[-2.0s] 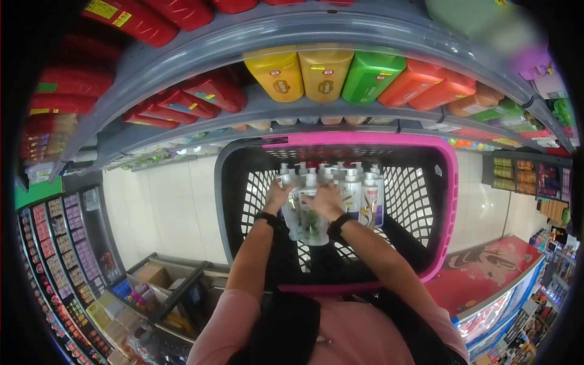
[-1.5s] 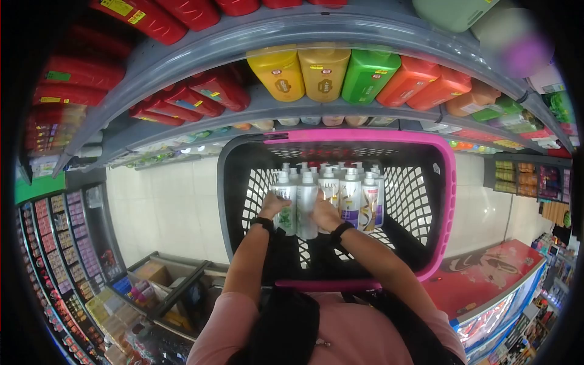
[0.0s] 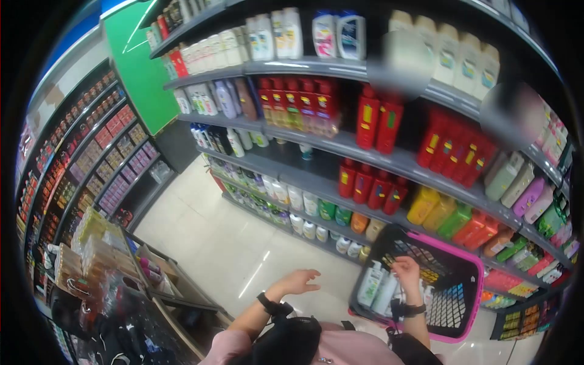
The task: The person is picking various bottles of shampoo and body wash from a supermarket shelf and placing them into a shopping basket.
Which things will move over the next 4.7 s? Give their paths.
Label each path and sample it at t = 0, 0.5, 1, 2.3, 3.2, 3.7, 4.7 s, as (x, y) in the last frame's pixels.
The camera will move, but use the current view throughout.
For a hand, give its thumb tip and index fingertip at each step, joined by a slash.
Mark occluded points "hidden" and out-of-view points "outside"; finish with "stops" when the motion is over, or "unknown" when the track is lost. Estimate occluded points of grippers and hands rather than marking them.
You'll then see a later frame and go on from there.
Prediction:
white Clear pump bottle with lime label: (235, 142) (235, 142) (235, 142) (234, 144) (226, 147) (185, 173) (202, 158)
white Clear pump bottle with lime label: (259, 139) (259, 139) (259, 139) hidden hidden hidden (250, 147)
left hand: (318, 287)/(318, 274) (221, 280)/(220, 270) (203, 286)/(201, 280) (229, 146)/(225, 137) (219, 147)/(220, 138) (183, 171)/(182, 165) (199, 158)/(200, 149)
right hand: (395, 265)/(397, 260) (276, 248)/(279, 241) (236, 238)/(238, 231) (255, 172)/(259, 171) (241, 152)/(246, 152) (251, 140)/(253, 136) (247, 151)/(250, 140)

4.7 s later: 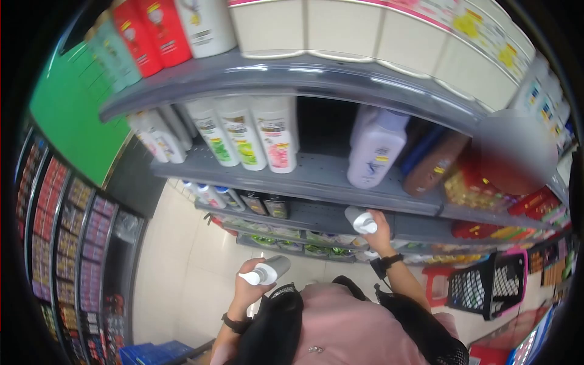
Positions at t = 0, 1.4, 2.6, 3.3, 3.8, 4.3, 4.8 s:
white Clear pump bottle with lime label: (268, 271) (472, 330) (528, 266) (512, 272) (489, 294) (495, 296) (508, 301)
white Clear pump bottle with lime label: (361, 220) (491, 344) (531, 297) (526, 278) (501, 291) (496, 294) (504, 297)
left hand: (276, 284)/(264, 261) (455, 333)/(465, 316) (518, 276)/(523, 260) (509, 277)/(507, 269) (492, 288)/(484, 282) (500, 286)/(494, 284) (500, 311)/(496, 309)
right hand: (363, 232)/(368, 211) (473, 348)/(489, 336) (524, 307)/(532, 301) (521, 286)/(523, 273) (502, 284)/(497, 279) (498, 290)/(497, 281) (509, 286)/(509, 279)

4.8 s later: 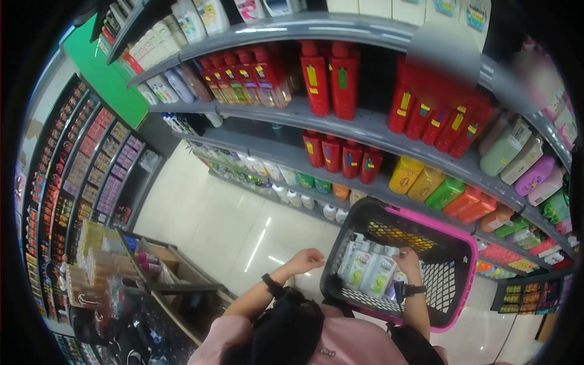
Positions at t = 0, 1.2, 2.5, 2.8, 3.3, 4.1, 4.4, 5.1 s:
white Clear pump bottle with green mint label: (215, 122) (215, 122) (215, 122) (215, 122) (217, 127) (183, 150) (175, 181) (173, 176)
left hand: (323, 265)/(322, 259) (183, 270)/(184, 270) (181, 177)/(182, 176) (195, 140)/(196, 134) (218, 118)/(219, 116) (183, 155)/(179, 145) (174, 182)/(171, 177) (172, 176)/(170, 171)
right hand: (393, 258)/(401, 252) (203, 219)/(206, 212) (211, 169)/(217, 164) (210, 157)/(217, 153) (218, 163)/(227, 160) (215, 146)/(219, 141) (219, 122)/(221, 114) (232, 125)/(236, 118)

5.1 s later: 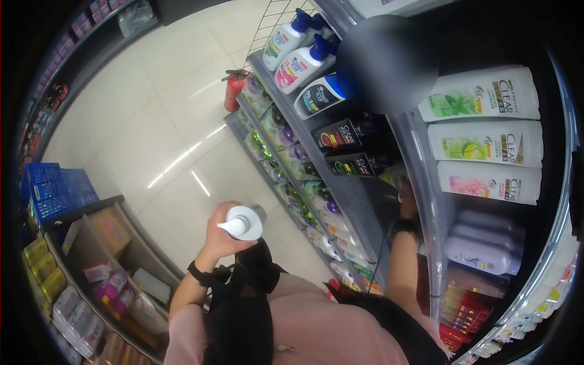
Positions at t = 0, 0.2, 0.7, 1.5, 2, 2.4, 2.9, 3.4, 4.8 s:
white Clear pump bottle with green mint label: (245, 223) (262, 224) (297, 301) (381, 363) (421, 348) (426, 355) (417, 364) (392, 354) outside
white Clear pump bottle with lime label: (394, 177) (389, 197) (397, 287) outside outside outside outside (400, 357) outside
left hand: (254, 241)/(238, 206) (268, 246)/(257, 207) (299, 318)/(302, 289) outside/(390, 355) (412, 355)/(428, 340) (417, 361)/(433, 349) outside/(422, 357) (395, 352)/(395, 345) (360, 364)/(357, 358)
right hand: (400, 189)/(411, 184) (404, 205)/(411, 204) (395, 300)/(413, 295) outside outside outside outside (402, 353)/(399, 347) (386, 360)/(390, 354)

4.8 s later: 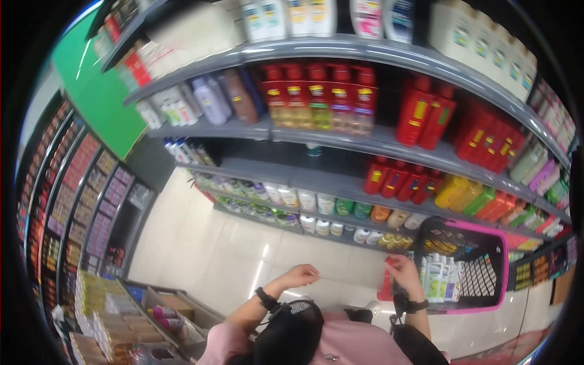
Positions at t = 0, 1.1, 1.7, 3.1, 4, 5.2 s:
black Clear bottle with red label: (208, 154) (208, 154) (208, 154) (207, 150) (213, 185) (417, 257)
black Clear bottle with green label: (218, 157) (218, 157) (218, 157) (214, 156) (249, 219) (426, 318)
left hand: (312, 276)/(312, 273) (182, 266)/(185, 268) (183, 203)/(185, 206) (202, 151)/(201, 142) (208, 183)/(211, 174) (416, 256)/(431, 248)
right hand: (386, 267)/(391, 257) (223, 210)/(224, 201) (217, 176)/(221, 169) (210, 159)/(213, 148) (242, 224)/(250, 214) (417, 322)/(434, 320)

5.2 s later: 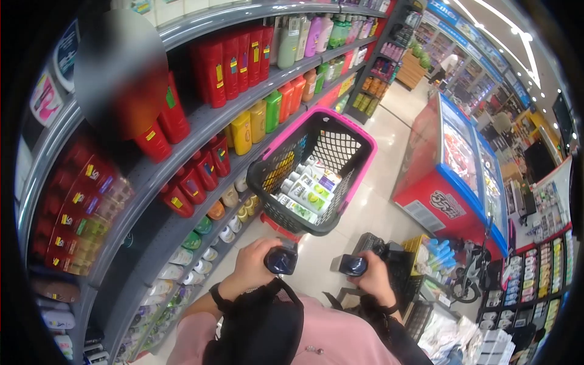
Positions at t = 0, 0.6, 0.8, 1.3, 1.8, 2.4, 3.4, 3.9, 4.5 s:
black Clear bottle with red label: (281, 259) (319, 174) (328, 157) (331, 176) (333, 178) (339, 178) hidden hidden hidden
black Clear bottle with green label: (350, 265) (360, 154) (349, 143) (338, 164) (333, 171) (341, 169) hidden hidden hidden
left hand: (280, 263)/(281, 245) (322, 179)/(315, 160) (335, 163)/(322, 149) (332, 172)/(319, 172) (331, 174)/(316, 175) (342, 180)/(332, 180) outside outside outside
right hand: (350, 278)/(359, 258) (366, 163)/(361, 145) (354, 148)/(348, 136) (338, 163)/(334, 157) (328, 163)/(324, 165) (334, 170)/(331, 166) outside outside outside

